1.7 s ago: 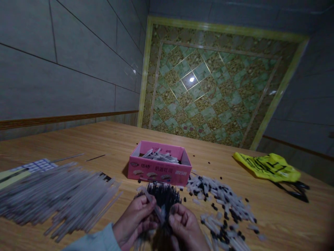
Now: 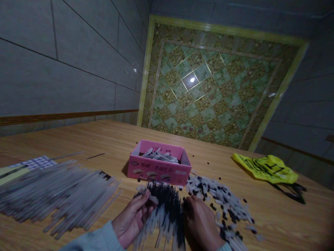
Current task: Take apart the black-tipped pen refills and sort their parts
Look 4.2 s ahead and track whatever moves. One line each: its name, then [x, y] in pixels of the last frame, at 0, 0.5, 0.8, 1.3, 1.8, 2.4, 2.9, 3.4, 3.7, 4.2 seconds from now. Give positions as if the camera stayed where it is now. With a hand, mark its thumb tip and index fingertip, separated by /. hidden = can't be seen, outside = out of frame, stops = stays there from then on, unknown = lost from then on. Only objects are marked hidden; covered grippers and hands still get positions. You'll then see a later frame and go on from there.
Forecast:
translucent pen barrel: [149, 197] [149, 198] [150, 199] [150, 202] [151, 202] [152, 203] [151, 203] [151, 203] [152, 204] [152, 206]
small black end plug: [184, 200] [176, 199] [174, 205] [168, 215] [167, 214] [168, 213] [168, 213] [168, 214] [168, 215] [170, 217]
left hand: [149, 195]/[150, 194] [151, 195]/[151, 195] [154, 196]/[152, 197] [157, 198]/[154, 202] [158, 198]/[153, 202] [158, 200]/[151, 201] [158, 200]/[151, 201] [159, 201]/[151, 203] stops
right hand: [191, 207]/[188, 212] [178, 207]/[177, 199] [176, 210]/[174, 208] [169, 216]/[171, 215] [170, 218]/[170, 218] [170, 215]/[170, 220] [171, 215]/[170, 215] [170, 216]/[170, 222] [170, 215]/[169, 226] [170, 210]/[171, 227]

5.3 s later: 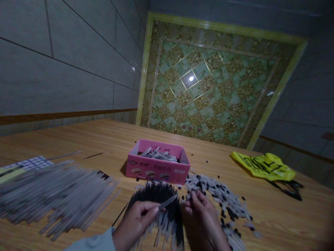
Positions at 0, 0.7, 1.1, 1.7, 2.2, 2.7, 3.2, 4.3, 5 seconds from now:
translucent pen barrel: [161, 206] [160, 207] [159, 204] [161, 208] [161, 211] [161, 213] [171, 194] hidden hidden
translucent pen cap: [192, 195] [183, 199] [178, 203] [182, 201] [178, 206] [174, 210] hidden hidden hidden
left hand: [161, 208]/[165, 211] [160, 208]/[164, 208] [158, 204]/[162, 204] [159, 208]/[163, 212] [159, 209]/[160, 219] [160, 214]/[161, 218] [143, 187]/[148, 187] unknown
right hand: [191, 192]/[192, 195] [180, 199]/[182, 204] [180, 204]/[180, 204] [185, 197]/[185, 198] [179, 208]/[178, 205] [178, 207]/[175, 213] [189, 193]/[192, 211] [183, 158]/[182, 161] [187, 226]/[183, 219]

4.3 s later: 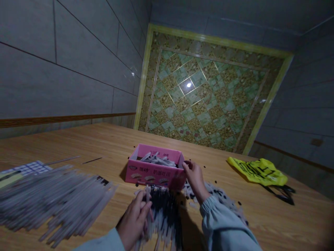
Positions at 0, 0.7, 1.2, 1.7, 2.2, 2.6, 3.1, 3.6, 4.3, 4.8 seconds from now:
black-tipped pen refill: hidden hidden hidden [164, 220] [171, 213] [176, 200] [173, 212] [175, 214] [165, 214] hidden
right hand: [182, 163]/[181, 166] [186, 231]/[182, 225] [177, 222]/[170, 217] outside [177, 223]/[172, 221] [184, 204]/[181, 205] [184, 217]/[181, 216] [186, 218]/[186, 218] [175, 221]/[171, 220] [191, 204]/[187, 202]

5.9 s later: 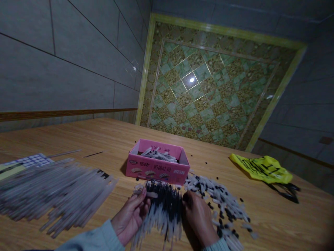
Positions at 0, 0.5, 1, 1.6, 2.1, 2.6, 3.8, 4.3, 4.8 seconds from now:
translucent pen barrel: [148, 194] [148, 197] [149, 199] [149, 200] [149, 203] [150, 201] [150, 202] [148, 195] [153, 199]
small black end plug: [184, 198] [169, 203] [167, 208] [166, 209] [169, 211] [168, 211] [167, 213] hidden hidden
left hand: [146, 195]/[145, 192] [153, 194]/[150, 196] [155, 196]/[150, 198] [157, 198]/[148, 199] [159, 202]/[151, 205] [157, 200]/[150, 203] [157, 199]/[151, 202] [152, 194]/[155, 194] unknown
right hand: [189, 203]/[186, 201] [171, 207]/[170, 203] [167, 212]/[169, 209] [169, 212]/[168, 212] [170, 206]/[169, 221] [169, 210]/[171, 229] [165, 217]/[166, 225] [188, 203]/[184, 203] [191, 191]/[190, 187]

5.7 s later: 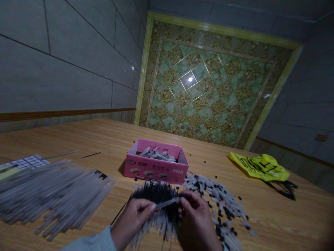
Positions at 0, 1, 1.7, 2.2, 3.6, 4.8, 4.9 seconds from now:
translucent pen barrel: [161, 206] [159, 211] [164, 196] [164, 202] hidden hidden hidden
translucent pen cap: [177, 200] [171, 207] hidden hidden hidden hidden hidden
translucent pen barrel: hidden hidden hidden hidden [144, 190] [137, 189] [138, 191]
left hand: [157, 206]/[158, 216] [156, 211]/[159, 217] [145, 191]/[148, 181] [115, 197]/[121, 191] [150, 194]/[148, 195] [136, 188]/[137, 187] [138, 188]/[139, 188]
right hand: [180, 198]/[180, 196] [176, 203]/[173, 209] [184, 194]/[182, 202] [184, 194]/[181, 202] [170, 197]/[174, 198] unknown

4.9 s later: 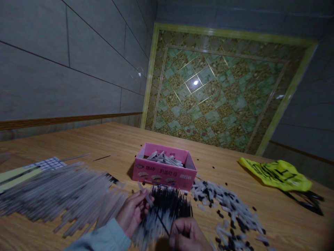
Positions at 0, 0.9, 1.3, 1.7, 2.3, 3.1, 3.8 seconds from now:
translucent pen barrel: [146, 195] [152, 197] [153, 199] [153, 199] [153, 200] [153, 202] [154, 204]
small black end plug: hidden hidden hidden hidden [175, 211] [172, 218] [170, 219]
left hand: [147, 193]/[147, 192] [150, 199]/[151, 196] [152, 199]/[152, 197] [151, 200]/[152, 197] [152, 200]/[152, 197] [159, 200]/[156, 203] [161, 201]/[157, 204]

